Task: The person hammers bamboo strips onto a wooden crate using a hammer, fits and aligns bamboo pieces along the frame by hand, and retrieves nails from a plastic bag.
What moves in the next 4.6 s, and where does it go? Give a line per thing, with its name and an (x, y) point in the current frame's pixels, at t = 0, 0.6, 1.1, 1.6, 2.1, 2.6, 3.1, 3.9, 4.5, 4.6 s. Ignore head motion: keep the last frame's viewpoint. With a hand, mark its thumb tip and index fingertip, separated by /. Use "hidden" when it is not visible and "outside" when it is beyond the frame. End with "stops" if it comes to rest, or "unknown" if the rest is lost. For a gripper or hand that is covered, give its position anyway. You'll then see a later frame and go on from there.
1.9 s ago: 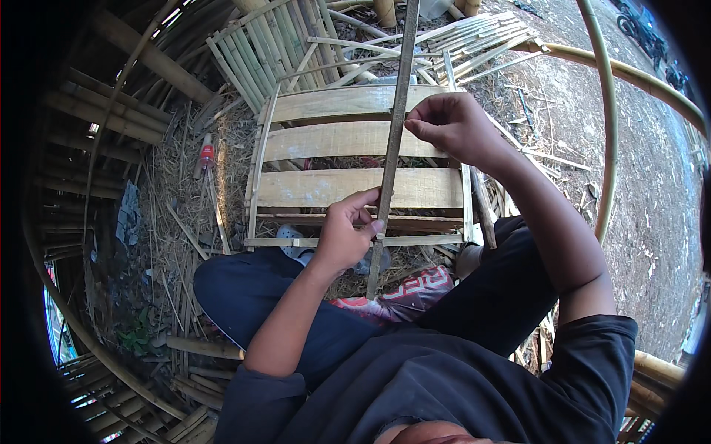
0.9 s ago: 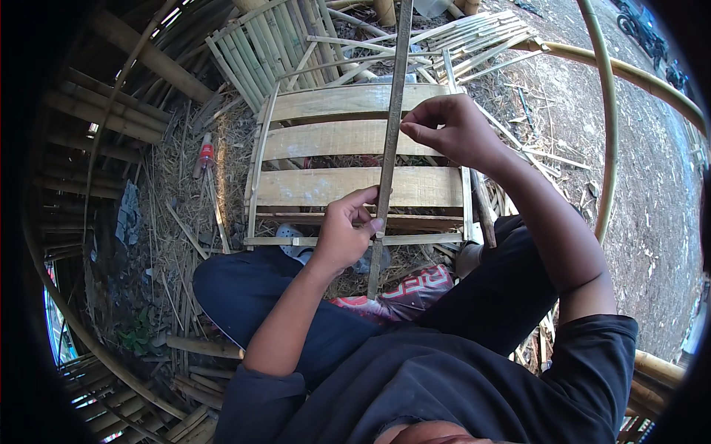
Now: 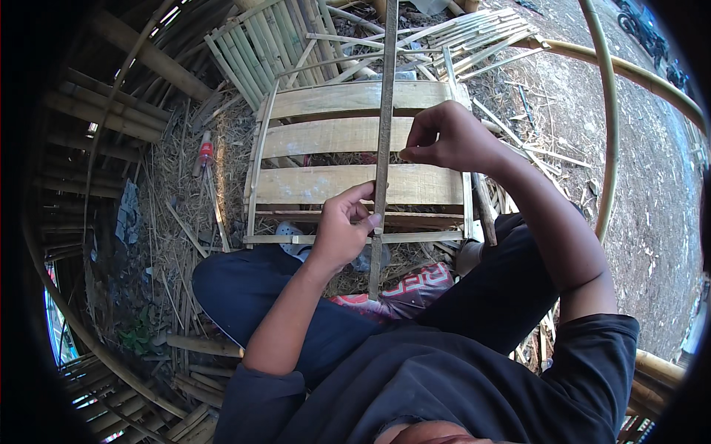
long flat bamboo strip: (384, 131) (376, 130) (373, 131) (381, 132) (388, 130) (368, 126) (283, 125) (306, 117) (418, 58) (408, 65)
left hand: (377, 220)/(380, 187) (381, 216)/(376, 183) (377, 215)/(374, 181) (380, 217)/(378, 183) (382, 220)/(380, 185) (373, 211)/(371, 183) (324, 186)/(316, 158) (343, 184)/(334, 159) (255, 199)/(234, 188) (262, 207)/(242, 197)
right hand: (409, 154)/(415, 149) (400, 183)/(397, 178) (391, 189)/(388, 185) (396, 189)/(392, 187) (399, 195)/(398, 193) (398, 206)/(399, 204) (422, 222)/(419, 218) (360, 241)/(377, 233) (456, 131)/(472, 130) (457, 142)/(474, 140)

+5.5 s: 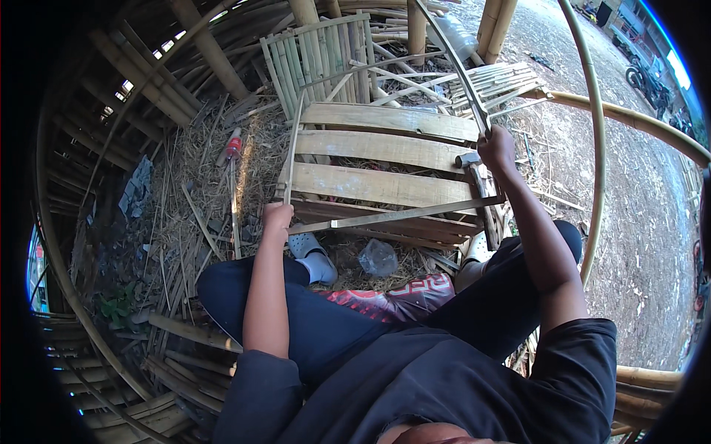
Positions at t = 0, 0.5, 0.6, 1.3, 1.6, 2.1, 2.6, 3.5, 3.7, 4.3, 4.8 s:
long flat bamboo strip: (458, 62) (465, 9) (455, 4) (412, 47) (387, 50) (354, 71) (373, 55) (399, 115) (385, 119) (418, 110) (406, 106)
rectangular bamboo frame: (389, 139) (400, 103) (395, 100) (384, 123) (369, 125) (361, 155) (371, 177) (364, 162) (363, 157) (361, 155) (351, 153)
left hand: (291, 209)/(292, 211) (330, 214)/(327, 201) (332, 213)/(328, 201) (307, 206)/(309, 205) (343, 235)/(338, 224) (388, 257)/(390, 264) (396, 261)/(401, 263) (328, 233)/(333, 233) (326, 232)/(327, 229) (312, 224)/(309, 219) (301, 219)/(300, 215)
right hand: (483, 138)/(487, 138) (501, 74)/(517, 79) (502, 62)/(512, 64) (473, 91)/(481, 95) (459, 78)/(460, 81) (419, 88)/(421, 90) (421, 95)/(430, 99) (418, 196)/(428, 197) (413, 201)/(425, 199) (417, 193)/(421, 190) (406, 190)/(410, 188)

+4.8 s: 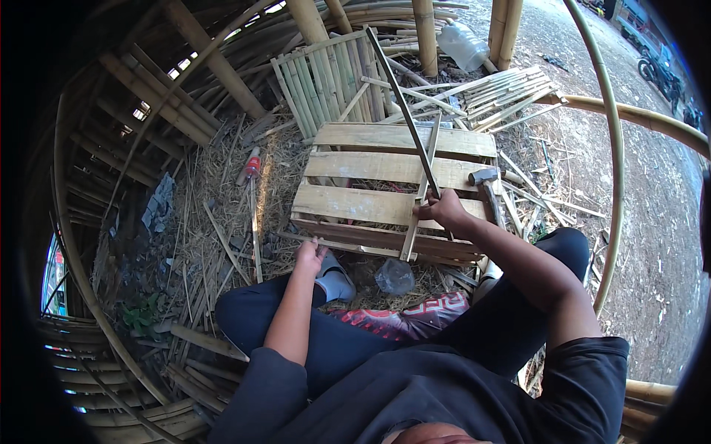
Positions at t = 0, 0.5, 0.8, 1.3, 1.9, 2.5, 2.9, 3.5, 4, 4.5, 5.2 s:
long flat bamboo strip: (411, 124) (417, 114) (431, 110) (462, 79) (470, 117) (460, 126) (464, 113) (461, 115) (440, 88) (371, 109) (403, 98)
rectangular bamboo frame: (360, 174) (347, 166) (344, 162) (343, 144) (377, 168) (381, 166) (388, 173) (385, 168) (390, 165) (394, 170) (388, 173)
hammer with wooden handle: (492, 200) (492, 200) (492, 200) (492, 200) (492, 200) (492, 200) (492, 200) (496, 185) (476, 161) (428, 162) (431, 177)
left hand: (315, 239)/(314, 235) (289, 224)/(291, 222) (287, 218)/(286, 217) (289, 207)/(288, 205) (333, 226)/(326, 224) (341, 228)/(333, 223) (345, 236)/(338, 232) (346, 235)/(340, 231) (361, 233)/(354, 227) (382, 248)/(384, 246) (312, 229)/(297, 224)
right hand: (415, 210)/(420, 207) (398, 194)/(412, 194) (402, 187)/(421, 188) (418, 157)/(420, 150) (459, 199)/(468, 189) (465, 214)/(475, 209) (484, 196)/(494, 195) (496, 196)/(502, 196) (478, 173)/(485, 175) (428, 169)/(436, 170) (456, 158)/(461, 162)

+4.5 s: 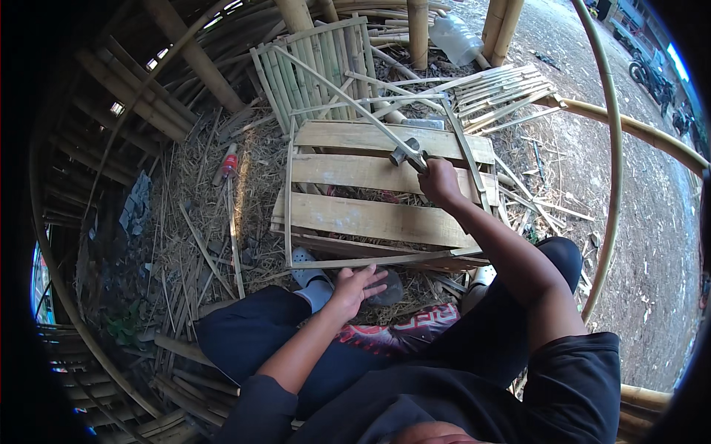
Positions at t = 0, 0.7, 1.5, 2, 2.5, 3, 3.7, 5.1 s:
long flat bamboo strip: (358, 108) (394, 96) (456, 103) (447, 119) (414, 135) (354, 146) (361, 134) (366, 228)
hammer with wooden handle: (420, 169) (422, 184) (422, 184) (422, 184) (422, 184) (415, 168) (400, 146) (405, 152)
left hand: (371, 263)/(372, 259) (293, 241)/(277, 234) (277, 237)/(271, 225) (285, 218)/(280, 204) (357, 237)/(356, 215) (364, 253)/(384, 243) (366, 254)/(383, 243) (276, 238)/(271, 227)
right hand: (419, 175)/(427, 176) (451, 164)/(455, 168) (478, 193)/(491, 200) (475, 212)/(488, 212) (453, 215)/(477, 217) (440, 206)/(448, 208) (424, 177)/(430, 178) (450, 238)/(451, 224)

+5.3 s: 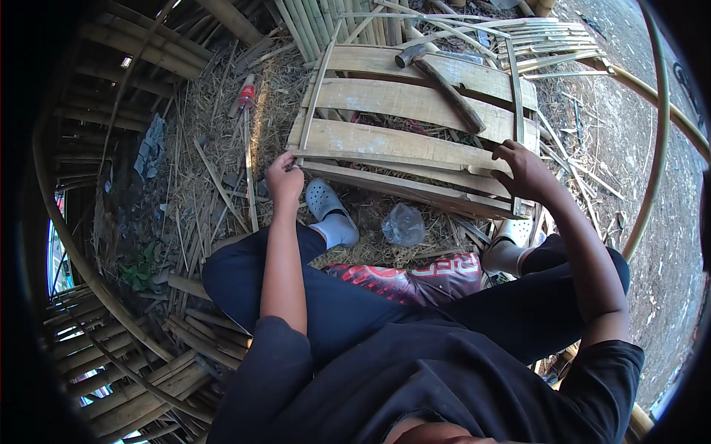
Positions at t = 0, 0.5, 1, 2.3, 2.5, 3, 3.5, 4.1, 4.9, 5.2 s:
long flat bamboo strip: (394, 161) (421, 160) (429, 171) (351, 149) stops
clear plastic bag of nails: (403, 225) (403, 225) (403, 225) (415, 213) (418, 203) (424, 176) (426, 163) (428, 153) (427, 155) (425, 158)
left hand: (296, 168)/(289, 153) (294, 165)/(287, 151) (296, 157)/(286, 145) (397, 180)/(403, 182) (410, 205)/(397, 182) (405, 165)/(410, 154) (408, 169)/(406, 143) (409, 143)/(427, 132) (418, 169)/(428, 136) (414, 174)/(424, 149)
right hand: (497, 173)/(497, 157) (524, 187)/(523, 175) (525, 204)/(525, 192) (456, 202)/(459, 194) (457, 184)/(452, 180) (450, 177)/(459, 153) (448, 164)/(436, 146) (450, 142)/(458, 120) (459, 158)/(436, 153) (451, 161)/(438, 150)

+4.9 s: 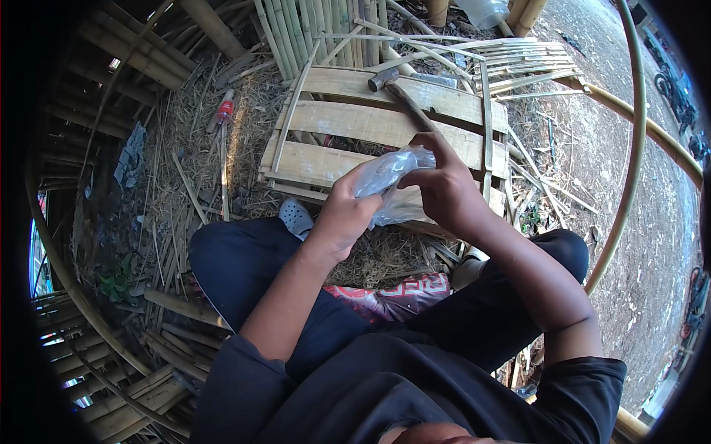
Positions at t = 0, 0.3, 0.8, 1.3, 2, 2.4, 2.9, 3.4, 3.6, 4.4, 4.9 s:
hammer with wooden handle: (409, 104) (409, 104) (409, 104) (409, 104) (409, 104) (409, 104) (409, 104) (409, 104) (409, 104) (410, 100) (444, 74)
clear plastic bag of nails: (392, 182) (391, 184) (392, 186) (395, 196) (399, 213) (408, 226) (401, 254) (396, 245) stops
small metal nail: hidden hidden hidden hidden hidden (415, 203) (424, 191) (422, 198) (407, 207) (394, 195) (431, 188)
left hand: (383, 196)/(394, 163) (379, 200)/(390, 175) (381, 200)/(392, 172) (382, 210)/(392, 194) (387, 227)/(390, 219) (387, 230)/(391, 225) (381, 254)/(381, 250) (416, 223)/(413, 207) (410, 212)/(404, 195) (395, 195)/(391, 189) (432, 191)/(434, 180)
right hand: (424, 184)/(401, 180) (415, 188)/(402, 177) (411, 192)/(407, 177) (410, 196)/(410, 187) (413, 209)/(411, 201) (419, 194)/(424, 190) (427, 180)/(430, 171) (427, 192)/(424, 200) (415, 199)/(414, 208) (426, 133)/(434, 121) (459, 108)/(468, 128)

